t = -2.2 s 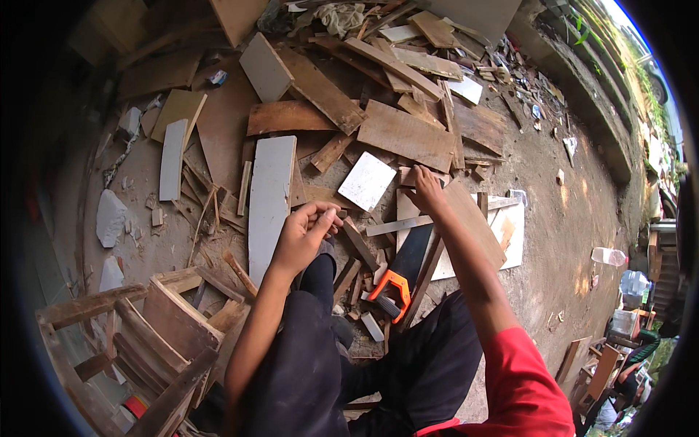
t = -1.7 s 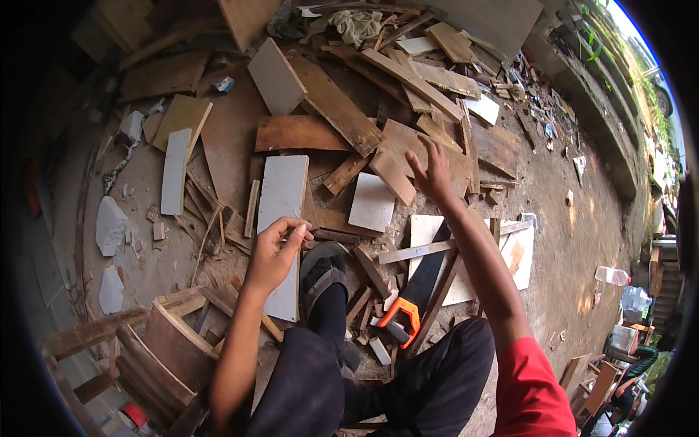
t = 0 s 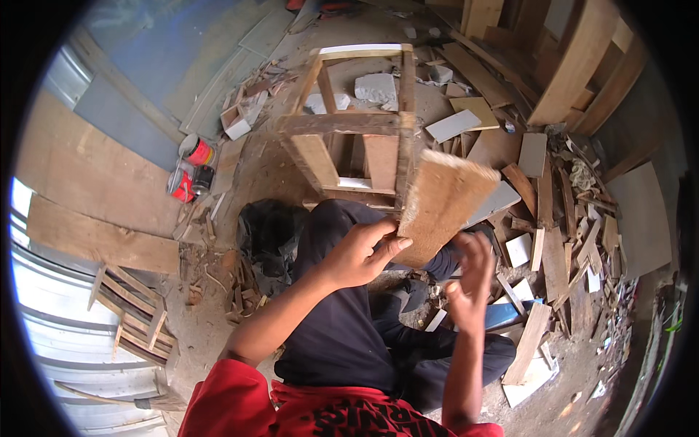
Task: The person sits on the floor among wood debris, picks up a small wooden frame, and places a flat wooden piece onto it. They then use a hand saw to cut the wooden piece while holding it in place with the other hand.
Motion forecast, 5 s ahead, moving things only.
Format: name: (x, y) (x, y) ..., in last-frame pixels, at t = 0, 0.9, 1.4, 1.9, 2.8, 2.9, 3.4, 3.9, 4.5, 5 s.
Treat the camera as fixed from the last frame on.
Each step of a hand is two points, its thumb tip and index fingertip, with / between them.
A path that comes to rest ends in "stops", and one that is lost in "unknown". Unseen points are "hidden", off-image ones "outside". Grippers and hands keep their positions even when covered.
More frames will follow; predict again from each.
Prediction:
narrow rough wooden plank: (442, 208) (373, 132) (355, 129) stops
left hand: (409, 244)/(412, 232) (349, 189)/(346, 180) (335, 104)/(333, 80) (341, 103)/(343, 92) (323, 100)/(334, 93) (324, 100)/(337, 87) (322, 107)/(330, 91) (326, 104)/(332, 94) stops
right hand: (448, 283)/(479, 233) (358, 140)/(370, 128) (354, 138)/(360, 119) (359, 80)/(374, 82) (342, 116)/(360, 100) (343, 116)/(362, 101) (341, 126)/(364, 98) (342, 125)/(362, 99) stops

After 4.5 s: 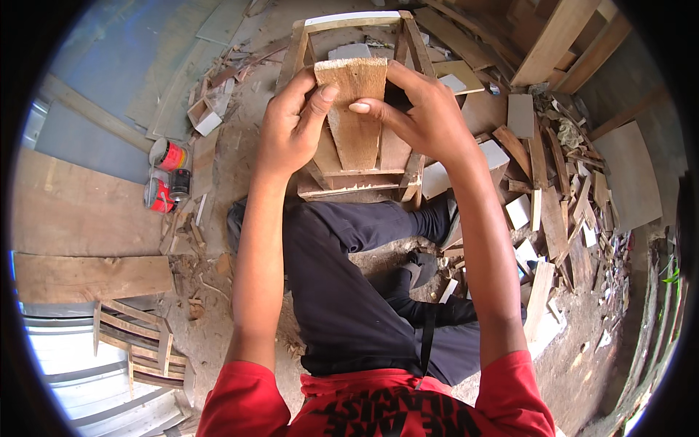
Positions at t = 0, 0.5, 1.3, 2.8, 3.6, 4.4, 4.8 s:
narrow rough wooden plank: (354, 115) (357, 118) (361, 115) (372, 103) (513, 235) stops
wide plywood board with yellow stain: (538, 299) (538, 299) (538, 299) (538, 299) (538, 299) (546, 306) (569, 275)
left hand: (334, 85)/(337, 77) (339, 88)/(341, 78) (349, 122)/(339, 100) (341, 122)/(338, 85) (442, 283)/(448, 275) (445, 271)/(447, 265) (466, 249)/(468, 245)
right hand: (357, 113)/(372, 80) (359, 111)/(374, 81) (360, 112)/(373, 84) (390, 116)/(416, 101) (524, 278)/(514, 274) (519, 321)/(533, 329) (550, 328)/(530, 291)

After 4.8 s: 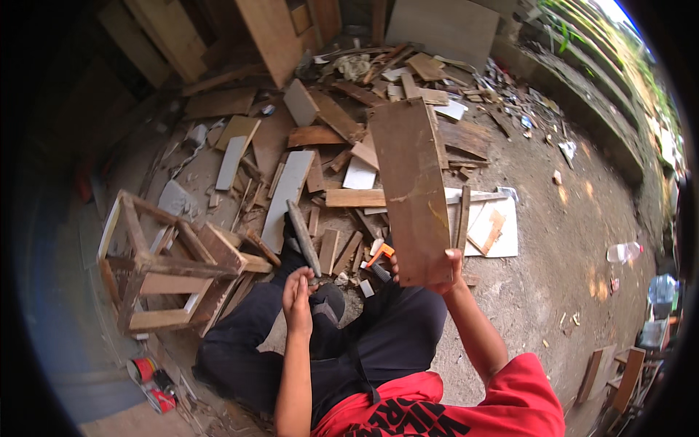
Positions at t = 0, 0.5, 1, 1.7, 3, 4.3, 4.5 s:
wide plywood board with yellow stain: (413, 192) (255, 285) (234, 283) (131, 278) (132, 282) (142, 257) (141, 256)
left hand: (301, 278)/(307, 269) (228, 291)/(216, 271) (223, 307)/(223, 291) (209, 303)/(208, 290) (215, 297)/(215, 285) (206, 302)/(213, 287) (206, 303)/(212, 288)
right hand: (451, 251)/(401, 241) (367, 298)/(318, 301) (291, 270)/(289, 247) (95, 296)/(77, 271) (97, 294)/(74, 286) (158, 290)/(144, 257) (157, 289)/(148, 253)

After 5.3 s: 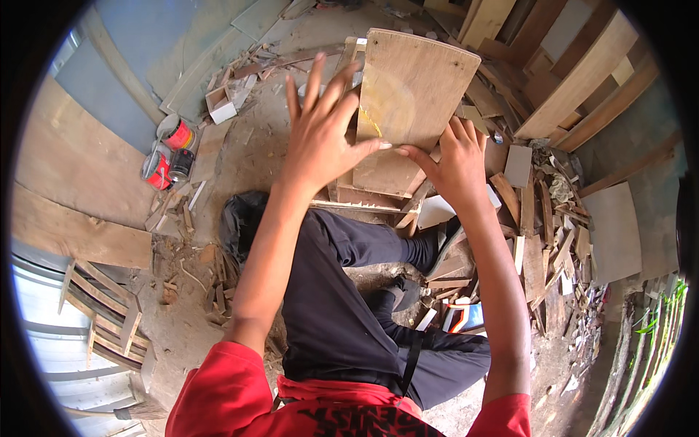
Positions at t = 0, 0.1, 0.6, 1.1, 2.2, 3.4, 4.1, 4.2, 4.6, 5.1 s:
wide plywood board with yellow stain: (407, 111) (403, 112) (397, 114) (392, 112) (383, 192) (379, 323) (537, 74) (531, 63) (393, 65) (400, 76)
wooden chair frame: (366, 153) (366, 153) (384, 147) (385, 149) (398, 131) (384, 204) (390, 145) (389, 141) (388, 135) (388, 135)
left hand: (380, 137)/(363, 86) (378, 142)/(365, 99) (381, 151)/(370, 116) (375, 150)/(366, 117) (372, 211)/(364, 179) (357, 292)/(362, 282) (383, 192)/(367, 113) (381, 180)/(364, 102) (383, 110)/(327, 53) (374, 52)/(366, 48)
right hand: (403, 151)/(438, 136) (400, 151)/(436, 136) (408, 166)/(436, 135) (408, 157)/(432, 132) (410, 218)/(428, 178) (409, 303)/(408, 282) (617, 89)/(607, 67) (605, 65)/(598, 49) (409, 64)/(411, 53) (410, 73)/(410, 63)

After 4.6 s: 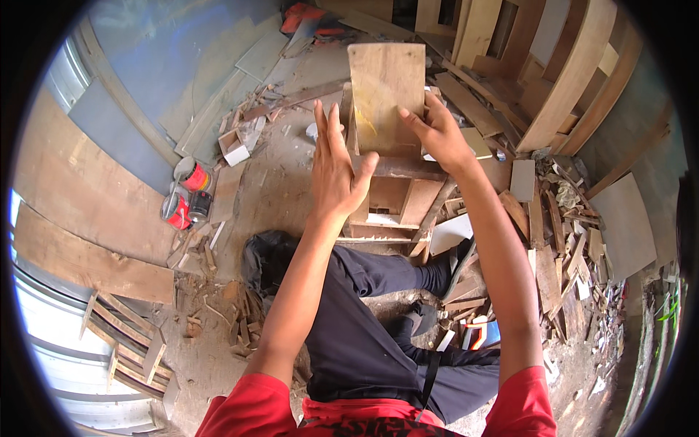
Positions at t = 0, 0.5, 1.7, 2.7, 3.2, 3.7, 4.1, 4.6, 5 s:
wide plywood board with yellow stain: (388, 109) (395, 119) (391, 131) stops
left hand: (382, 156)/(329, 106) (369, 100)/(363, 95) (361, 97)/(361, 128) (356, 97)/(357, 130) (372, 102)/(367, 127) (338, 93)/(362, 118) (340, 94)/(361, 117) (380, 145)/(362, 144) (373, 139)/(360, 148)
right hand: (402, 107)/(403, 95) (403, 116)/(403, 104) (391, 118)/(399, 116) (402, 106)/(413, 106) (404, 105)/(414, 104) (410, 101)/(408, 103) (406, 106)/(411, 122) (422, 96)/(421, 133) (413, 95)/(420, 131)

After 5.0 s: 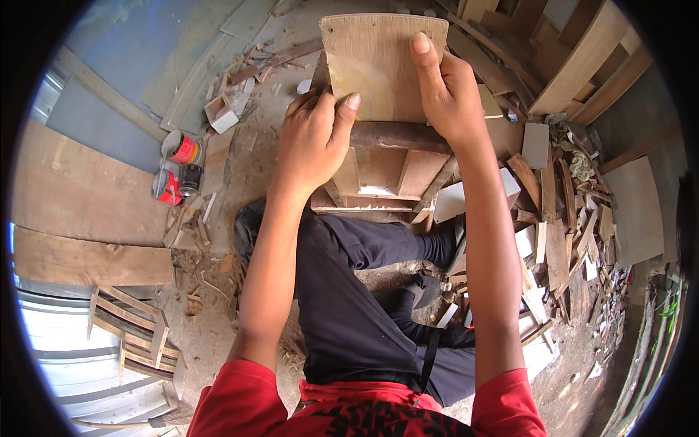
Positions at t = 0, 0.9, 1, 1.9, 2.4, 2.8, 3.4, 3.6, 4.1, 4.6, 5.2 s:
wide plywood board with yellow stain: (381, 85) (388, 88) (387, 88) (396, 93) (365, 169) (371, 173) (377, 169) (378, 170) (386, 105) (383, 91) (391, 88)
wooden chair frame: (382, 145) (382, 145) (382, 145) (376, 145) (355, 189) (358, 199) (362, 185) (373, 164) (382, 146) stops
left hand: (357, 99)/(343, 110) (392, 155)/(354, 110) (391, 157)/(355, 110) (390, 152)/(353, 110) (396, 107)/(358, 106) (383, 142)/(370, 100) (379, 145)/(361, 107) (378, 150)/(372, 110) (368, 153)/(363, 114) (369, 153)/(362, 110) (360, 84)/(343, 109)
right hand: (408, 41)/(421, 87) (414, 47)/(432, 99) (414, 47)/(432, 99) (401, 148)/(432, 95) (401, 138)/(420, 54) (404, 132)/(415, 69) (397, 149)/(430, 63) (395, 152)/(437, 58) (399, 154)/(444, 64) (396, 147)/(435, 82) (419, 90)/(435, 90)

